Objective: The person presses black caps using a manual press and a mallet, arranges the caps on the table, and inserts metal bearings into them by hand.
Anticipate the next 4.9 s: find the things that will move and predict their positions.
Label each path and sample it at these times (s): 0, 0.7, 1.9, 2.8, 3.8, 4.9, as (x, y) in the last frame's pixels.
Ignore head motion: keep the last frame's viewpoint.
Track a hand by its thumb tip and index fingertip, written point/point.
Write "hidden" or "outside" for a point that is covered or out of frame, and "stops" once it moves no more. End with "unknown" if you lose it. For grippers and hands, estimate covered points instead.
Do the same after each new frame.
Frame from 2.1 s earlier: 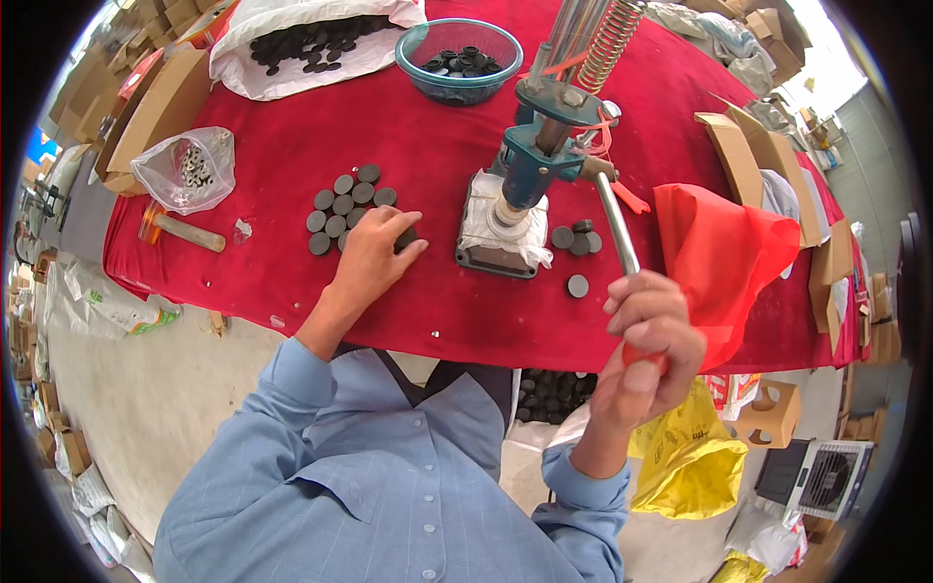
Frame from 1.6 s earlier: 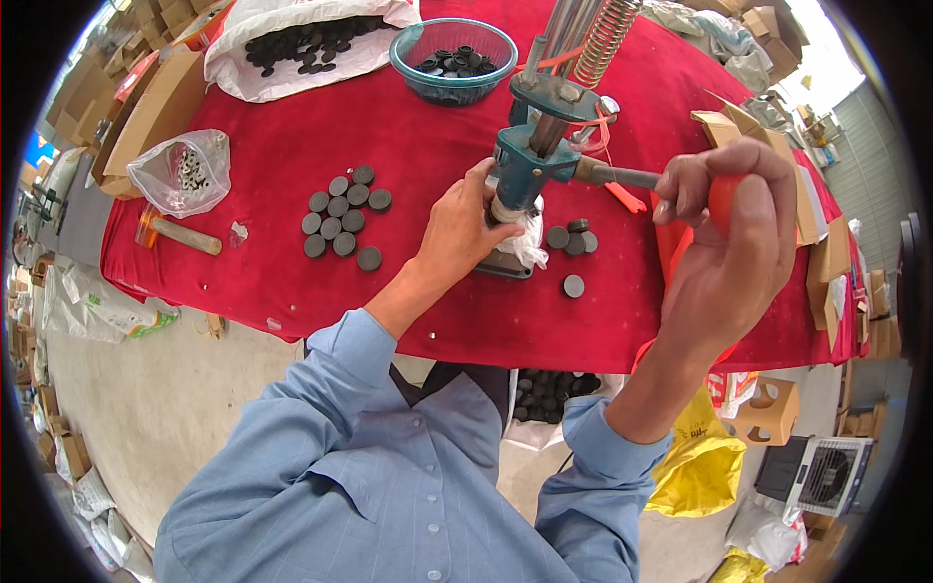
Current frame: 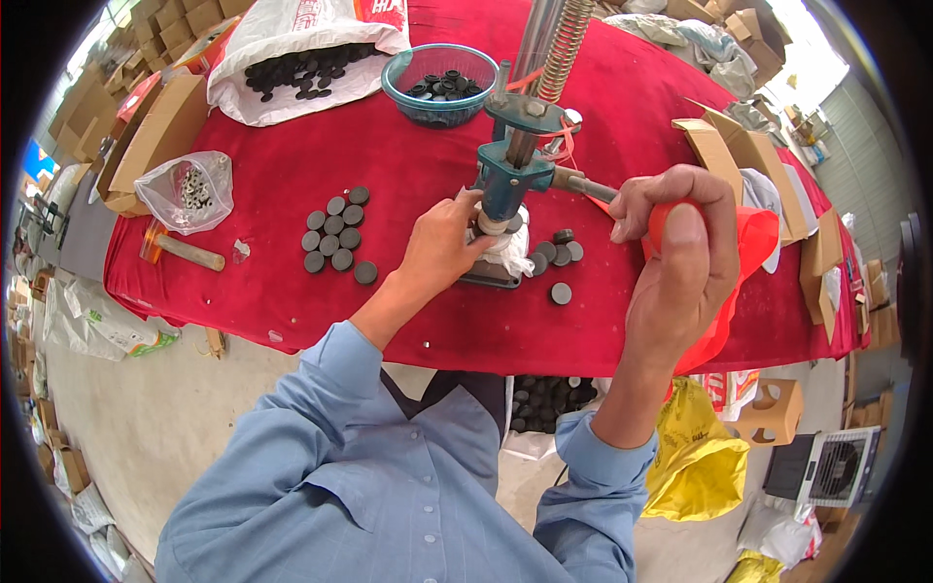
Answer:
press lever with red knob: (609, 195) (585, 237) (578, 252) (602, 188) (576, 248) (576, 246)
round black cap: (343, 259) (343, 259) hidden (461, 228) hidden hidden
left hand: (489, 243)/(481, 194) (388, 291)/(383, 256) (393, 251)/(383, 233) (487, 247)/(471, 202) (324, 276)/(321, 258) (352, 252)/(348, 230)
right hand: (675, 209)/(654, 195) (608, 357)/(608, 321) (571, 384)/(574, 355) (696, 201)/(662, 183) (566, 393)/(577, 352) (579, 381)/(580, 348)

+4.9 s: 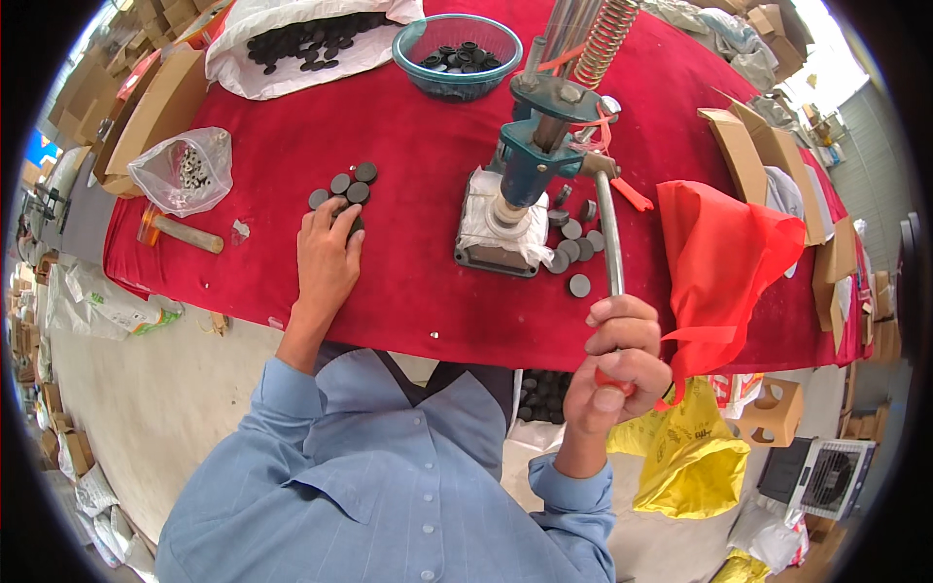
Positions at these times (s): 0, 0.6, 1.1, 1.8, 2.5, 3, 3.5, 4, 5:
press lever with red knob: (612, 248) (663, 175) (622, 241) (652, 181) (612, 252) (636, 229) (653, 186) (623, 239) (613, 250)
round black cap: (354, 223) (488, 213) hidden hidden hidden hidden hidden hidden hidden
round black cap: (334, 225) (334, 225) (334, 225) (462, 217) hidden hidden hidden hidden hidden
round black cap: (366, 172) (366, 172) (366, 172) (366, 172) (365, 168) (403, 196) hidden hidden hidden
round black cap: (359, 192) (359, 192) (359, 192) (359, 192) (359, 192) (359, 192) (359, 192) (366, 220) hidden
left hand: (360, 232)/(356, 208) (501, 228)/(485, 166) (477, 229)/(464, 189) (471, 230)/(460, 180) (387, 195)/(381, 166) (407, 205)/(402, 174) (511, 228)/(503, 178) (389, 239)/(384, 207) (349, 195)/(343, 171)
right hand: (605, 399)/(607, 359) (771, 155)/(724, 130) (637, 390)/(634, 342) (775, 203)/(734, 172) (596, 415)/(604, 365) (680, 342)/(673, 300) (767, 220)/(726, 190) (631, 398)/(636, 341) (596, 404)/(609, 354)

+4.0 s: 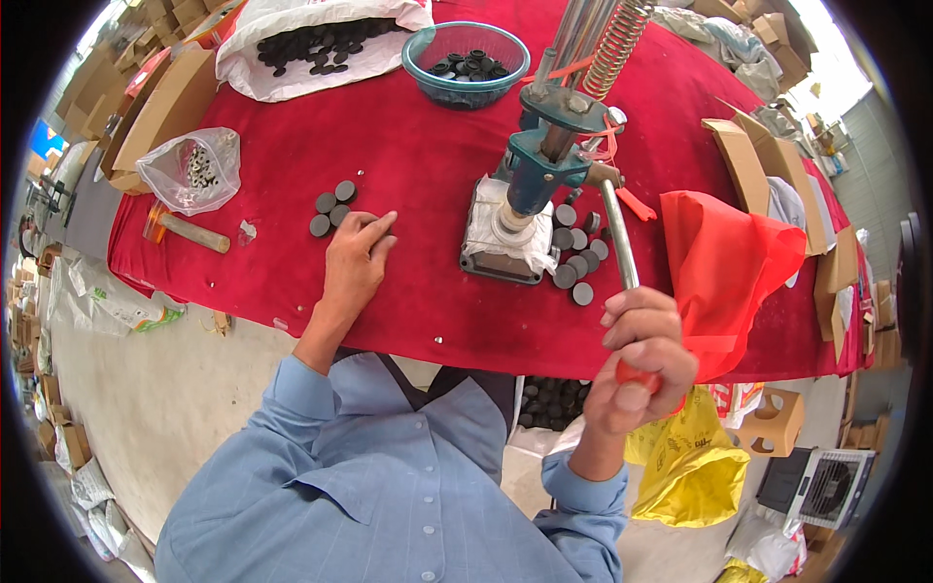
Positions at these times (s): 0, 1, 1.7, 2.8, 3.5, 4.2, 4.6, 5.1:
press lever with red knob: (622, 248) (614, 258) (649, 188) (639, 240) (656, 184) (615, 257) (655, 185) (645, 221)
round black cap: (340, 214) (340, 214) (340, 214) (428, 235) (508, 220) hidden hidden hidden
round black cap: (319, 224) (319, 224) (319, 224) (319, 224) (319, 224) (314, 247) (505, 237) hidden
left hand: (393, 246)/(390, 214) (355, 201)/(350, 177) (513, 238)/(504, 184) (437, 245)/(421, 195) (523, 232)/(508, 179) (323, 257)/(321, 237) (484, 240)/(474, 184) (523, 236)/(506, 175)
right hand: (629, 402)/(635, 348) (596, 409)/(609, 360) (765, 196)/(722, 177) (685, 345)/(671, 307) (764, 170)/(722, 153) (601, 405)/(614, 358) (759, 178)/(715, 145) (706, 300)/(694, 262)

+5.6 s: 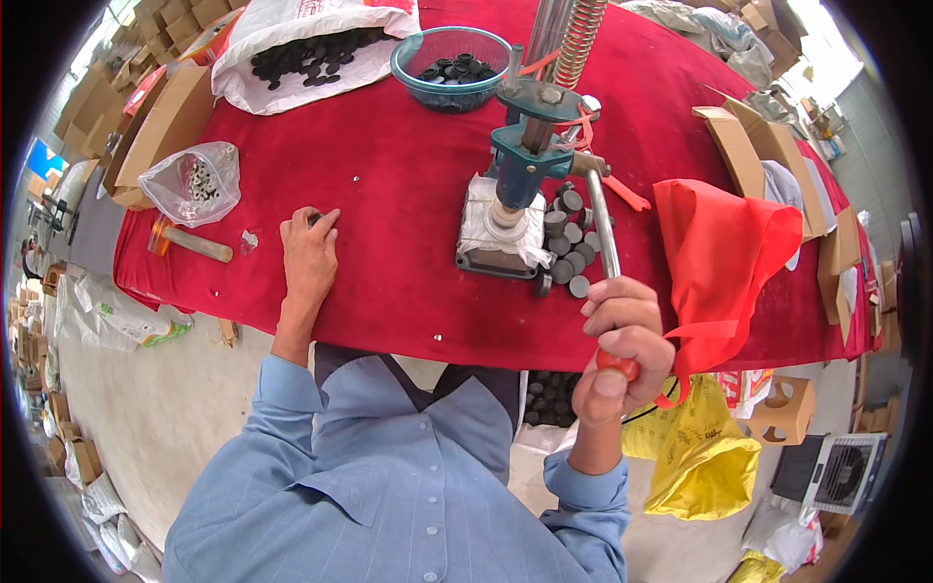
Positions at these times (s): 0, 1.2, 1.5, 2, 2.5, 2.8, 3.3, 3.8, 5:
press lever with red knob: (606, 240) (601, 242) (603, 245) (617, 212) (650, 109) (643, 101) stops
round black cap: (315, 220) hidden hidden (481, 229) (377, 291) (360, 279) (398, 276) (454, 282) hidden
pile of black caps: (570, 240) (570, 240) (570, 240) (570, 240) (570, 240) (570, 240) (570, 240) (570, 240) (573, 303)
left hand: (331, 234)/(333, 211) (490, 244)/(466, 189) (491, 238)/(468, 186) (490, 240)/(477, 186) (411, 309)/(376, 231) (401, 303)/(381, 229) (390, 276)/(436, 275) (448, 305)/(460, 278) (560, 350)/(540, 278)
right hand: (602, 383)/(611, 338) (588, 390)/(599, 350) (590, 396)/(595, 357) (658, 304)/(651, 267) (704, 21)/(678, 18) (551, 244)/(569, 204) (434, 304)/(435, 270) (466, 304)/(475, 277) (581, 244)/(585, 230)

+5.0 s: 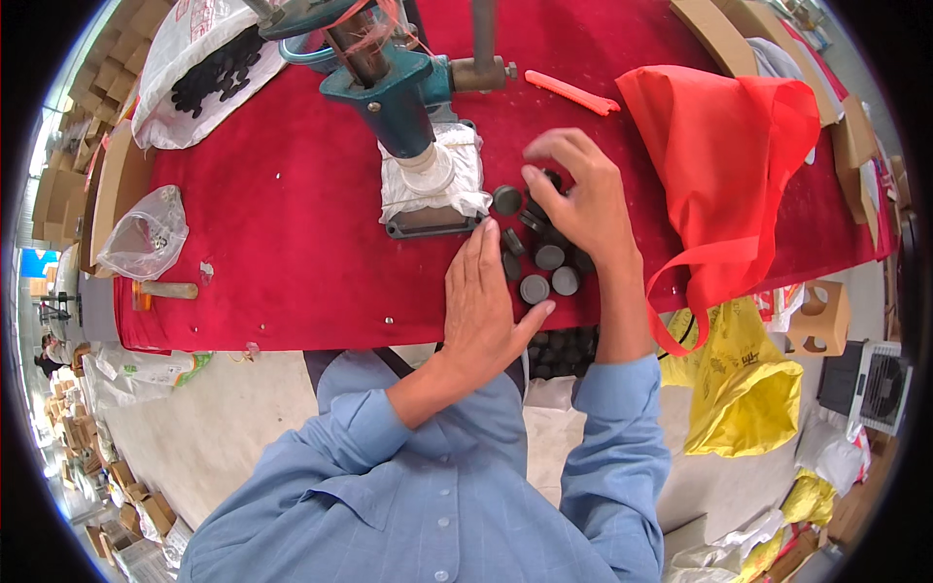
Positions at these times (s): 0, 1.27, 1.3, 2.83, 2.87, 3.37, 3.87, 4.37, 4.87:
pile of black caps: (542, 245) (602, 262) (604, 259) (649, 287) (648, 287) (641, 280) hidden hidden hidden
left hand: (541, 303)/(491, 226) (605, 216)/(593, 165) (597, 192)/(575, 145) (647, 258)/(646, 259) (646, 256)/(645, 259) (633, 239)/(643, 248) (616, 300)/(621, 283) (353, 203)/(382, 205) (369, 79)/(422, 74)
right hand: (534, 172)/(536, 154) (637, 259)/(641, 241) (639, 258)/(642, 240) (665, 250)/(652, 238) (665, 250)/(652, 238) (662, 247)/(649, 232) (657, 245)/(653, 232) stops

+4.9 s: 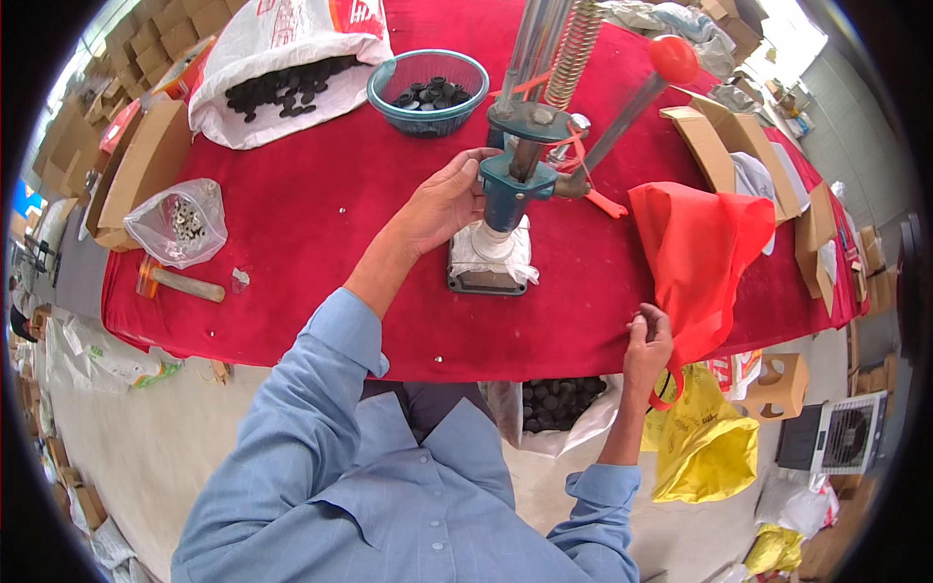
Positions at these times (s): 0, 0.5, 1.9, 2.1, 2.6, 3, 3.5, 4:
press lever with red knob: (624, 120) (624, 120) (599, 209) (589, 226) (574, 246) (580, 197) (590, 193) (638, 123)
left hand: (470, 156)/(503, 162) (468, 163)/(524, 172) (483, 159)/(520, 160) (478, 155)/(521, 156) (466, 149)/(525, 154) (477, 153)/(504, 174) (496, 170)/(486, 176) (306, 217)/(300, 229)
right hand: (642, 317)/(642, 305) (756, 120)/(718, 71) (722, 272)/(695, 221) (705, 311)/(676, 265) (670, 355)/(641, 307) (733, 273)/(700, 223) (745, 221)/(716, 195) (694, 35)/(669, 32)

